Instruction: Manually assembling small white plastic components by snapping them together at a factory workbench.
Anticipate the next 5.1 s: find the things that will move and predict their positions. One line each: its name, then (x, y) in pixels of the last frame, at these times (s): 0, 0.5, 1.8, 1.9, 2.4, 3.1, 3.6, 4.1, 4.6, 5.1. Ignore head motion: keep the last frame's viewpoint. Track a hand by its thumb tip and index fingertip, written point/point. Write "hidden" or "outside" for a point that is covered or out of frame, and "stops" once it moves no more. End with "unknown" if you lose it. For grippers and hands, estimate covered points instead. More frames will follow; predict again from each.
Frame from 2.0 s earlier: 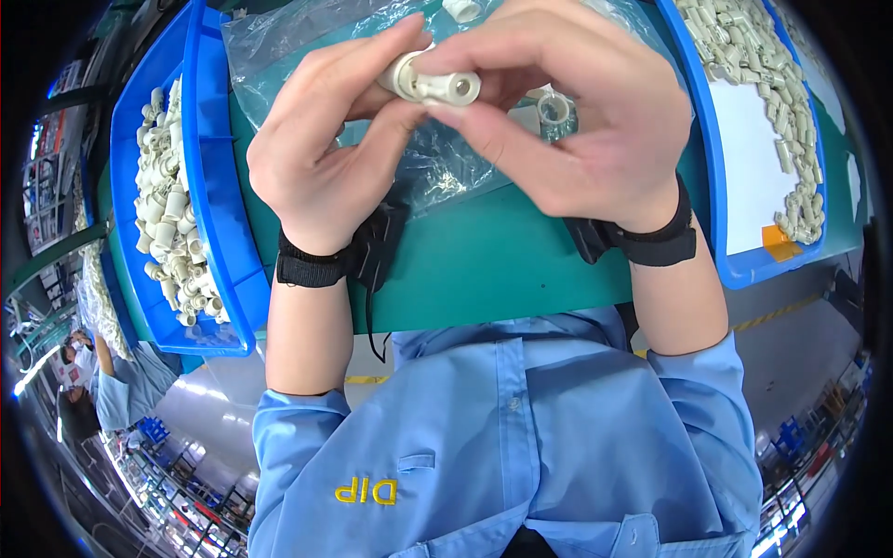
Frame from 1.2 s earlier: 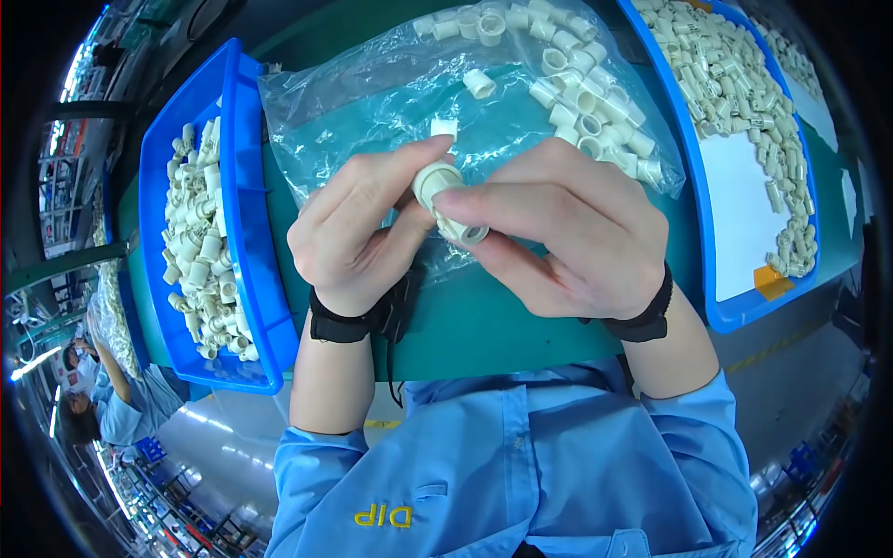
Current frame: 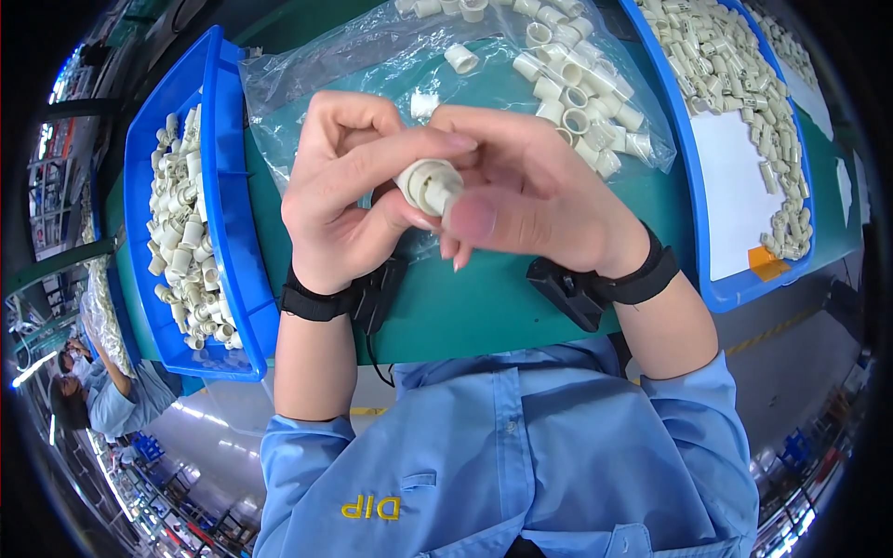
white plastic sleeve: (423, 181) (421, 170) (407, 166) (408, 166) (400, 158) (411, 156) (413, 162) (227, 317) hidden hidden
cream lamp socket core: (442, 195) (428, 198) (413, 197) (418, 194) (413, 177) (420, 166) (425, 165) (243, 320) hidden hidden
white plastic sleeve: (424, 105) (424, 105) (424, 105) (424, 105) (424, 105) (424, 105) (424, 105) (424, 105) (424, 105) (438, 123)
left hand: (437, 182)/(447, 132) (421, 171)/(428, 125) (397, 167)/(399, 111) (405, 170)/(406, 120) (411, 163)/(399, 115) (417, 156)/(402, 118) (426, 165)/(422, 117) (240, 309)/(207, 265) (236, 218)/(230, 184) (433, 107)/(442, 99)
right hand: (440, 214)/(429, 182) (411, 265)/(421, 188) (414, 237)/(394, 188) (416, 231)/(396, 185) (415, 212)/(379, 160) (422, 182)/(390, 161) (431, 161)/(388, 171) (588, 279)/(598, 220) (768, 232)/(774, 216) (528, 156)/(507, 100)

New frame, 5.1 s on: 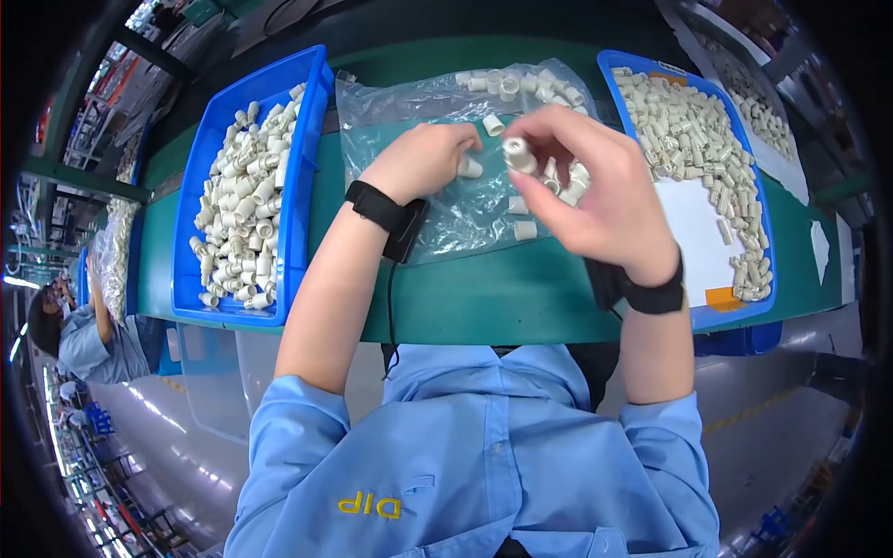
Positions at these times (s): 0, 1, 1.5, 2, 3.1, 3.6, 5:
white plastic sleeve: (469, 167) (464, 155) (452, 159) (459, 160) (467, 162) (469, 170) (479, 171)
cream lamp socket core: (519, 156) (500, 154) (496, 162) (477, 172) (479, 170) (476, 183) (478, 189)
left hand: (467, 155)/(474, 151) (481, 171)/(494, 136) (472, 184)/(476, 142) (456, 174)/(477, 135) (454, 171)/(487, 137) (453, 177)/(487, 145) (468, 182)/(488, 150)
right hand: (527, 173)/(519, 138) (497, 165)/(507, 139) (505, 171)/(510, 139) (485, 190)/(490, 157) (484, 181)/(483, 157) (479, 199)/(483, 165) (468, 209)/(460, 174)

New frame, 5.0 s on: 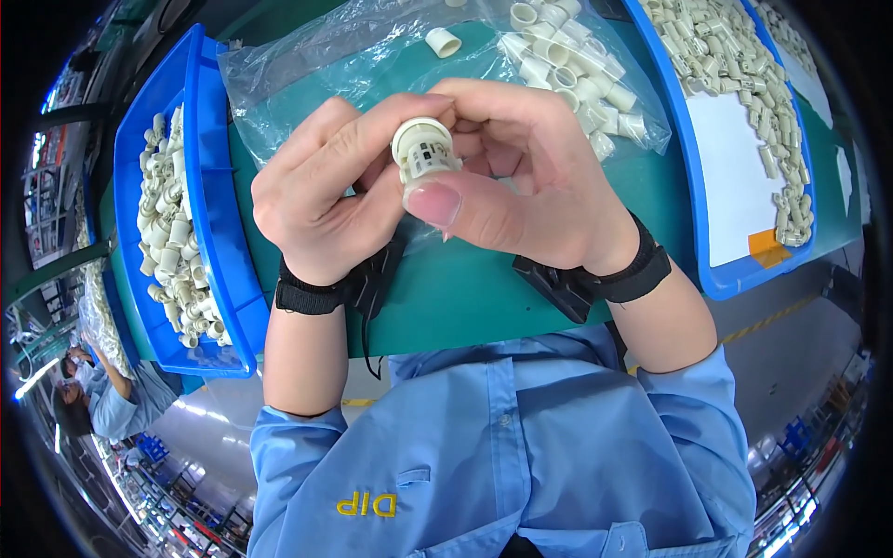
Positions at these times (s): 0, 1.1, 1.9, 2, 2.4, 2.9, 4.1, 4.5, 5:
cream lamp socket core: (430, 165) (460, 129) hidden hidden hidden hidden hidden hidden hidden
white plastic sleeve: (442, 42) (442, 42) (442, 42) (442, 42) (442, 42) (427, 43) (395, 138) (401, 137) (395, 121)
cream lamp socket core: hidden hidden hidden hidden (722, 134) (521, 7) (425, 177) (427, 170) (419, 147)
left hand: (416, 147)/(431, 95) (437, 153)/(439, 99) (156, 233)/(134, 217) (153, 231)/(128, 209) (393, 130)/(405, 114) (431, 75)/(436, 42) (401, 150)/(404, 88) (421, 152)/(394, 86) (400, 132)/(392, 72)
right hand: (413, 221)/(394, 146) (480, 95)/(396, 178) (786, 209)/(790, 187) (783, 200)/(785, 180) (715, 143)/(718, 106) (502, 19)/outside (438, 192)/(401, 152) (431, 177)/(412, 125) (403, 171)/(454, 166)

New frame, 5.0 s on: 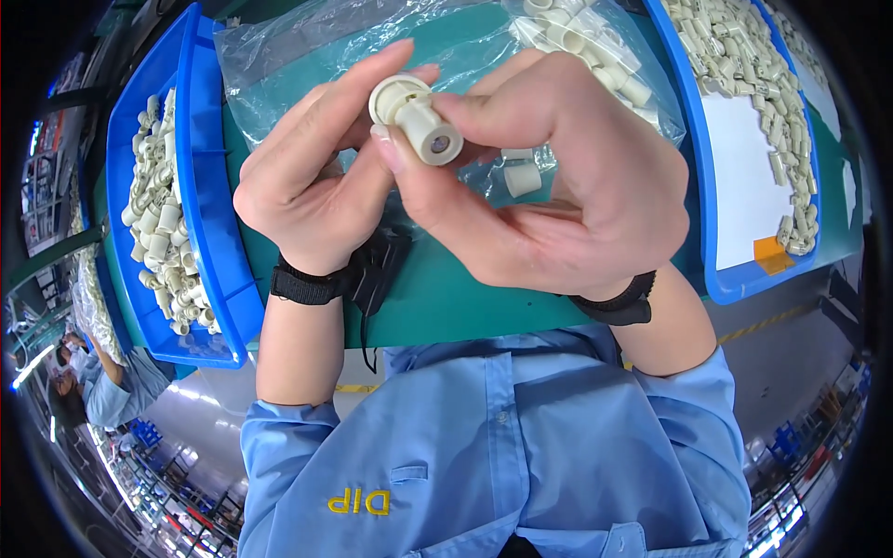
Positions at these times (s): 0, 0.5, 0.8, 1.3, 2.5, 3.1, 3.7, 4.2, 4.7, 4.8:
white plastic sleeve: (399, 102) (395, 112) (390, 128) (401, 136) (389, 526) outside (448, 535) hidden hidden hidden
cream lamp socket core: (426, 130) (415, 141) (394, 165) (393, 198) (354, 435) (373, 512) (392, 492) hidden hidden hidden
cream lamp socket core: hidden hidden hidden hidden hidden hidden hidden hidden (770, 155) (728, 117)
left hand: (404, 113)/(398, 49) (403, 124)/(386, 63) (396, 137)/(382, 77) (414, 145)/(395, 88) (428, 373)/(401, 314) (469, 499)/(420, 472) (483, 492)/(425, 401) (121, 215)/(102, 193) (342, 103)/(356, 90) (383, 65)/(397, 53)
right hand: (406, 154)/(464, 151) (393, 163)/(463, 144) (409, 218)/(433, 101) (385, 262)/(413, 153) (371, 541)/(357, 421) (575, 557)/(578, 508) (581, 421)/(575, 401) (781, 226)/(786, 203) (769, 170)/(775, 147) (726, 148)/(731, 105)

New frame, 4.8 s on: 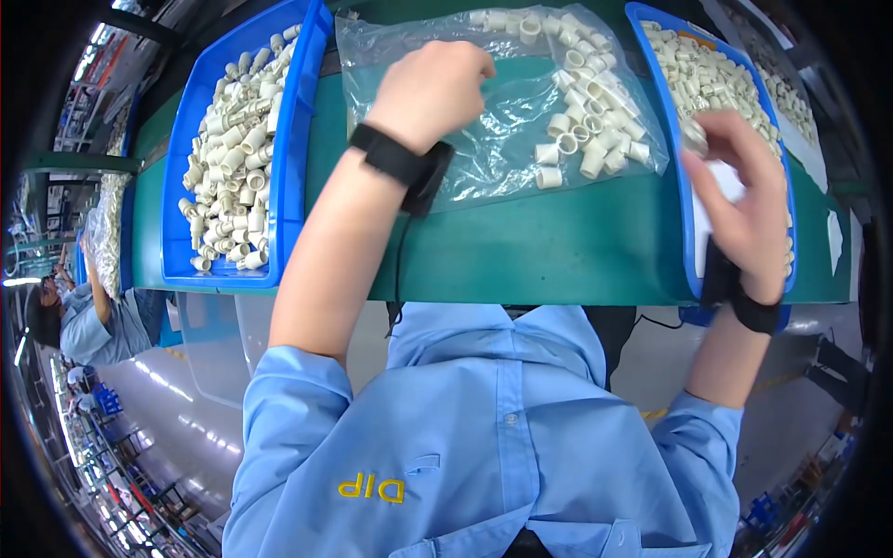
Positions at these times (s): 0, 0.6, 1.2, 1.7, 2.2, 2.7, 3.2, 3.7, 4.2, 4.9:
white plastic sleeve: hidden hidden (480, 98) (481, 107) (489, 95) (481, 93) (490, 104) (489, 111) (489, 122) (485, 122)
cream lamp socket core: (694, 134) (566, 63) (537, 95) (506, 122) (496, 115) (506, 126) (506, 122) (509, 121) (494, 140) (481, 145)
left hand: (468, 81)/(478, 77) (544, 47)/(538, 33) (497, 114)/(498, 81) (493, 121)/(501, 79) (508, 117)/(507, 78) (494, 106)/(490, 62) (492, 107)/(491, 70) (489, 119)/(491, 76) (505, 138)/(500, 94) (517, 150)/(509, 91)
right hand: (693, 155)/(695, 126) (553, 71)/(564, 56) (536, 108)/(546, 72) (508, 140)/(518, 98) (509, 132)/(495, 91) (510, 154)/(509, 102) (499, 151)/(494, 99) (504, 137)/(511, 105) (491, 161)/(496, 116) (797, 157)/(786, 121)

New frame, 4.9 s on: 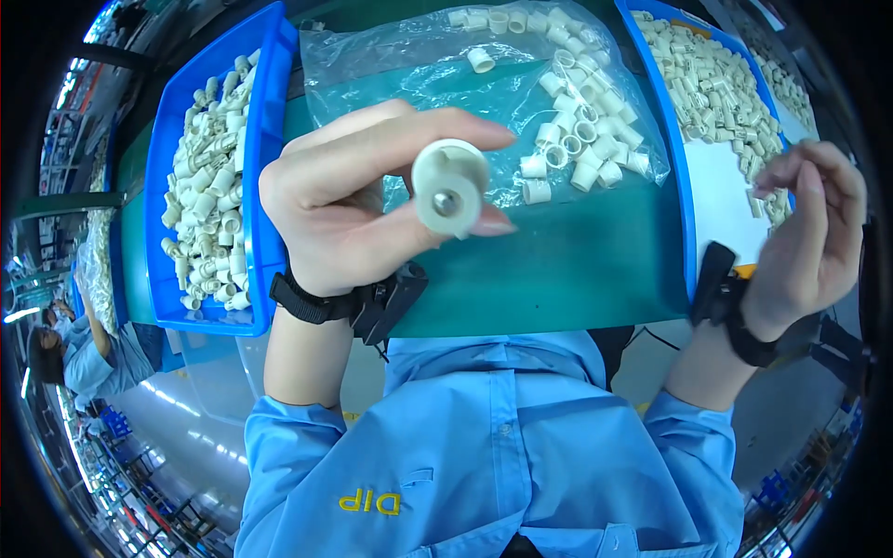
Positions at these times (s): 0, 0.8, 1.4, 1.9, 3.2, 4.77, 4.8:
white plastic sleeve: (480, 60) (480, 60) (496, 87) (509, 109) (471, 133) (481, 144) (481, 144)
cream lamp socket core: hidden hidden hidden (652, 132) (530, 151) (512, 156) (512, 157)
left hand: (490, 202)/(477, 126) (215, 196)/(194, 175) (493, 61)/(505, 47) (511, 131)/(524, 98) (480, 147)/(475, 95) (490, 158)/(467, 101) (490, 159)/(467, 102)
right hand: (810, 176)/(798, 132) (771, 232)/(772, 221) (759, 211)/(759, 199) (670, 188)/(658, 147) (515, 188)/(538, 135) (497, 172)/(524, 135) (496, 173)/(521, 135)

